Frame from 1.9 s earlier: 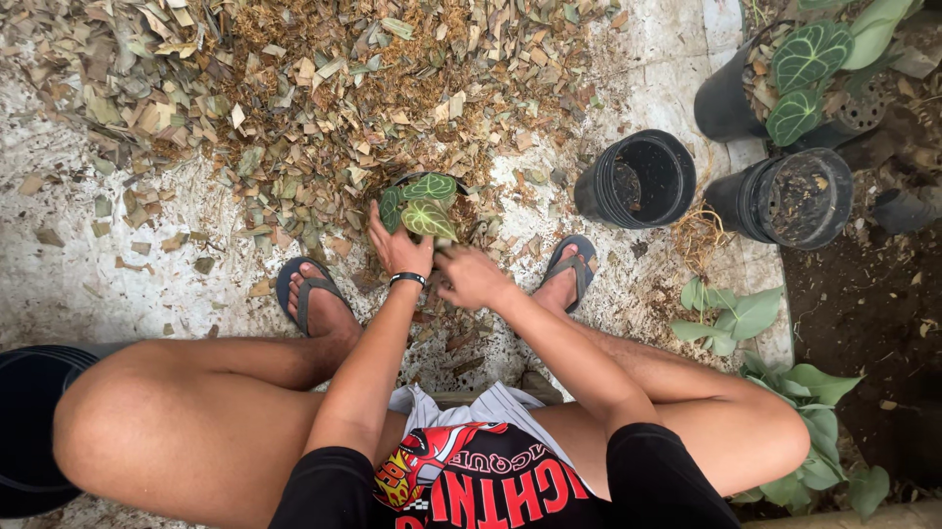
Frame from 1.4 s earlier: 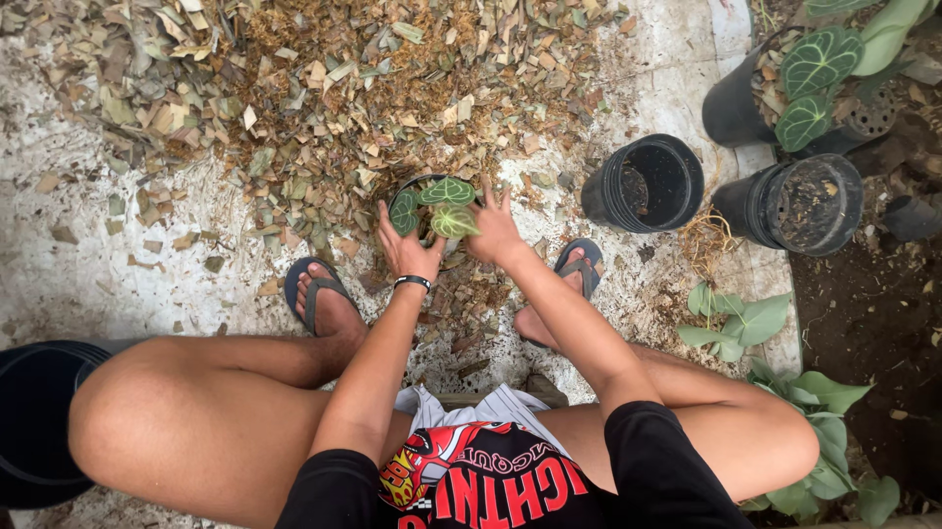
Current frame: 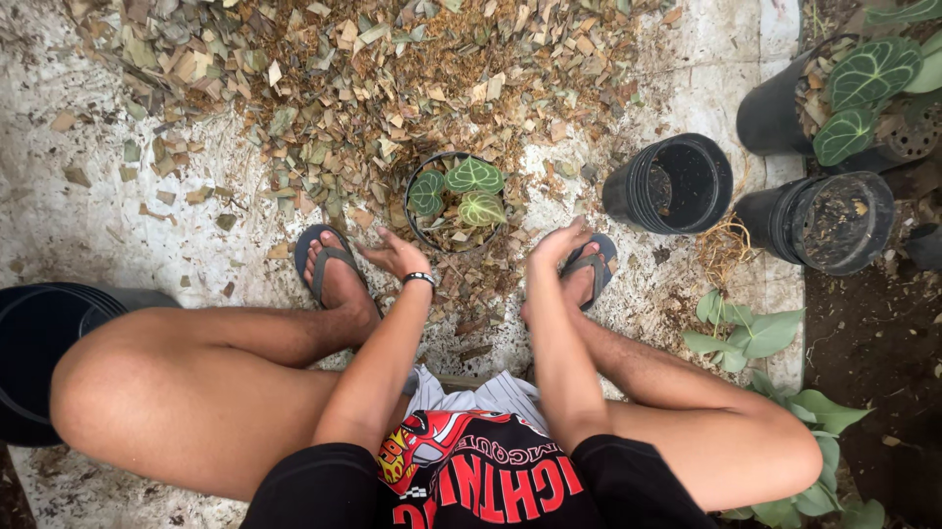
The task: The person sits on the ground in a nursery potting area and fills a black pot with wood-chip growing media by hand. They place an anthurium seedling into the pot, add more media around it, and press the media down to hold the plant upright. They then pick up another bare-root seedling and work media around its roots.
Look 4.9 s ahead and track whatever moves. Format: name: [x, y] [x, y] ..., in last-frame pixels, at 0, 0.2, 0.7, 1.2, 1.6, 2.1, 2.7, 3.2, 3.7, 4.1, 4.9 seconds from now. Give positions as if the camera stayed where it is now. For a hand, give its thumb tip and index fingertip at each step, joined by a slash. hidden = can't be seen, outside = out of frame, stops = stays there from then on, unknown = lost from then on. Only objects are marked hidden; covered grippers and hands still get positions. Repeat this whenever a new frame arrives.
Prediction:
left hand: [375, 214]/[352, 230] [386, 206]/[385, 209] [383, 186]/[403, 179] [397, 193]/[398, 192] [345, 163]/[336, 148] [426, 182]/[431, 158] [432, 207]/[434, 188] [441, 189]/[441, 158] [431, 197]/[434, 181] [431, 206]/[430, 196] [428, 214]/[422, 188]
right hand: [583, 212]/[595, 220] [530, 210]/[503, 201] [528, 205]/[518, 204] [516, 200]/[493, 196] [597, 241]/[590, 240] [494, 222]/[507, 184] [494, 230]/[487, 194] [476, 204]/[463, 190] [491, 213]/[480, 198] [471, 282]/[479, 251] [468, 272]/[458, 247]

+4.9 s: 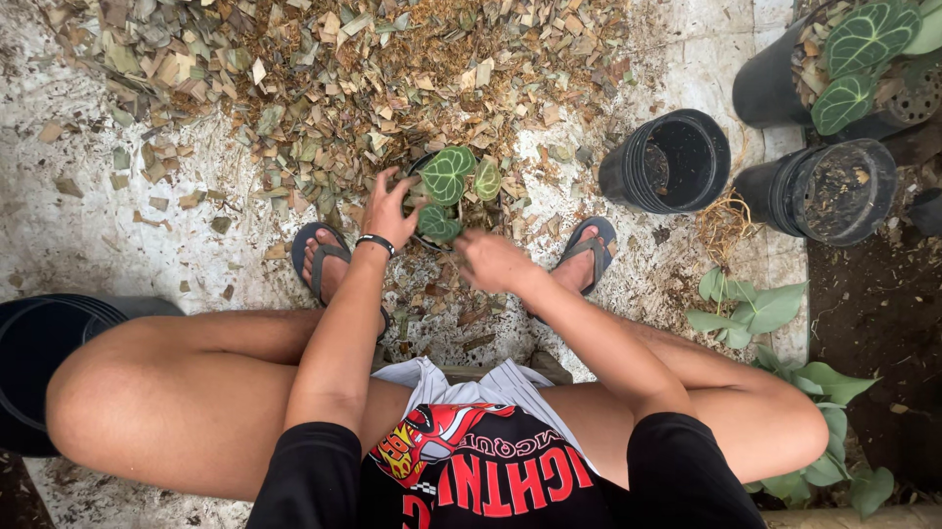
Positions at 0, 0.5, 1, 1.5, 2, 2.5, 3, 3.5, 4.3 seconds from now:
left hand: [423, 207]/[415, 181] [419, 217]/[419, 198] [405, 203]/[403, 186] [396, 159]/[366, 137] [420, 162]/[420, 147] [405, 164]/[387, 156] [410, 188]/[402, 183] [418, 219]/[405, 194] [430, 204]/[415, 186]
right hand: [465, 263]/[454, 238] [483, 263]/[481, 241] [511, 221]/[503, 200] [490, 165]/[451, 120] [490, 155]/[486, 126] [520, 181]/[510, 174] [447, 296]/[484, 223] [463, 255]/[494, 176] [472, 266]/[500, 215]

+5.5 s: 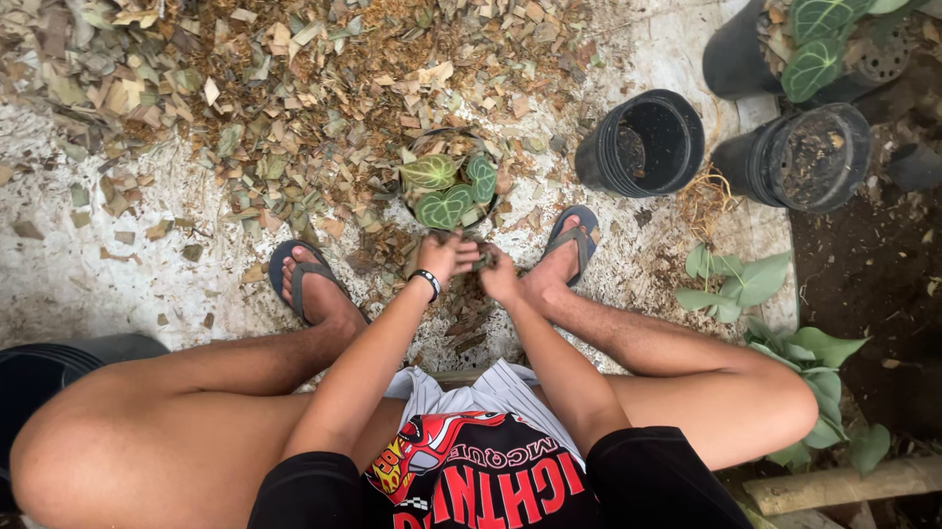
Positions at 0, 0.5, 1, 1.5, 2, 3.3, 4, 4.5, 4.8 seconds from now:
small black pot with anthurium seedling: [449, 181] [449, 186] [446, 186] [448, 188] [456, 192] [443, 197] stops
left hand: [461, 225]/[471, 233] [476, 233]/[477, 207] [452, 216]/[447, 212] [434, 234]/[424, 210] [433, 197]/[442, 174] [450, 203]/[440, 188] [444, 206]/[428, 200] [447, 207]/[413, 161] [446, 205]/[419, 167]
right hand: [477, 257]/[467, 236] [517, 227]/[538, 208] [457, 271]/[458, 244] [475, 221]/[483, 194] [486, 212]/[497, 177] [509, 195]/[488, 191] [475, 201]/[475, 195] [441, 208]/[416, 168] [449, 211]/[433, 172]

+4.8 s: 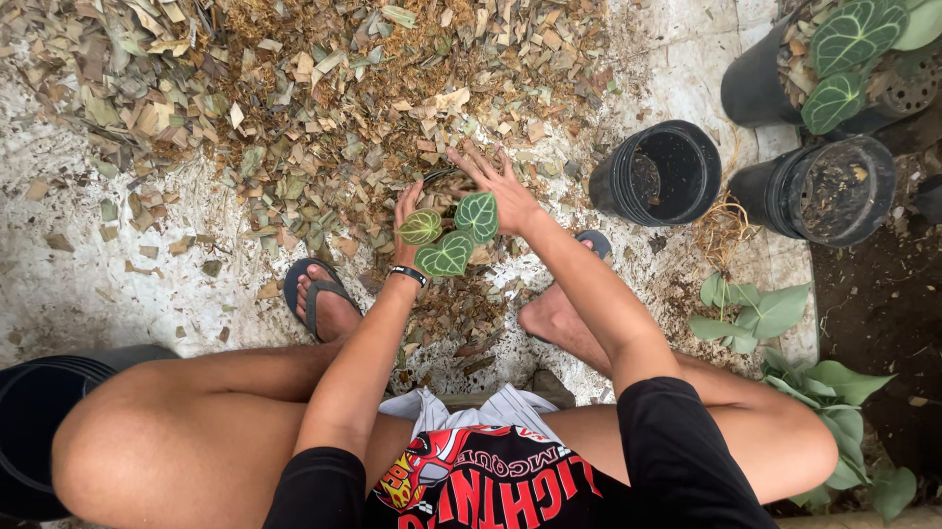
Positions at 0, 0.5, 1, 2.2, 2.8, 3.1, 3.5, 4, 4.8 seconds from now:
left hand: [460, 227]/[435, 189] [462, 222]/[430, 180] [455, 221]/[452, 195] [457, 222]/[447, 183] [429, 239]/[428, 225] [438, 249]/[431, 234] [423, 239]/[431, 189] [443, 229]/[453, 189] [433, 218]/[426, 189]
right hand: [463, 232]/[449, 193] [492, 230]/[469, 201] [487, 244]/[499, 217] [458, 300]/[446, 268] [500, 266]/[496, 244] [494, 248]/[493, 223] [503, 237]/[506, 227] [474, 217]/[456, 188] [502, 250]/[493, 228]

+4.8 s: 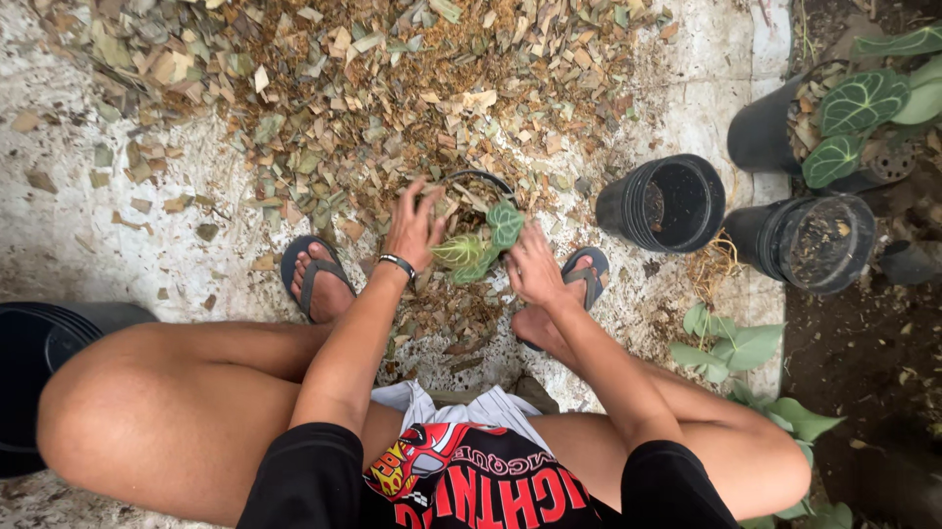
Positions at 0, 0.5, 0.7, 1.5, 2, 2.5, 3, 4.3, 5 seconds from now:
small black pot with anthurium seedling: [473, 223] [440, 212] [415, 192] [401, 185] [417, 171] stops
left hand: [442, 214]/[440, 184] [415, 242]/[401, 222] [438, 235]/[430, 231] [373, 228]/[353, 221] [457, 230]/[454, 223] [374, 171]/[369, 165] [401, 180]/[389, 183] [401, 185]/[394, 188] [401, 189]/[395, 190]
right hand: [505, 256]/[500, 233] [485, 186]/[481, 174] [481, 143]/[459, 135] [440, 202]/[439, 160] [496, 198]/[505, 177] [504, 169]/[485, 162] [422, 229]/[429, 216] [433, 263]/[430, 225] [457, 285]/[439, 263]

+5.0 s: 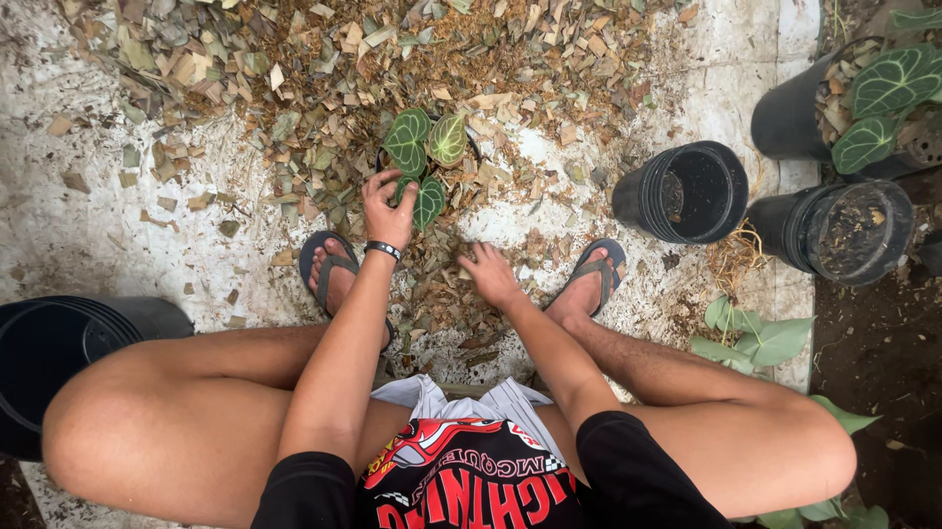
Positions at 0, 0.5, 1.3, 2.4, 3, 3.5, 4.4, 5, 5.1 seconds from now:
left hand: [414, 184]/[408, 185] [417, 180]/[411, 183] [422, 183]/[412, 184] [423, 179]/[414, 179] [423, 180]/[414, 179] [422, 181]/[413, 179] [420, 184]/[410, 181] [384, 171]/[381, 171] [386, 178]/[382, 175]
right hand: [472, 280]/[454, 258] [495, 122]/[495, 101] [460, 159]/[429, 141] [456, 227]/[464, 202] [471, 222]/[478, 196] [468, 163]/[468, 156] [453, 159]/[422, 136] [477, 254]/[506, 211] [453, 291]/[475, 235]

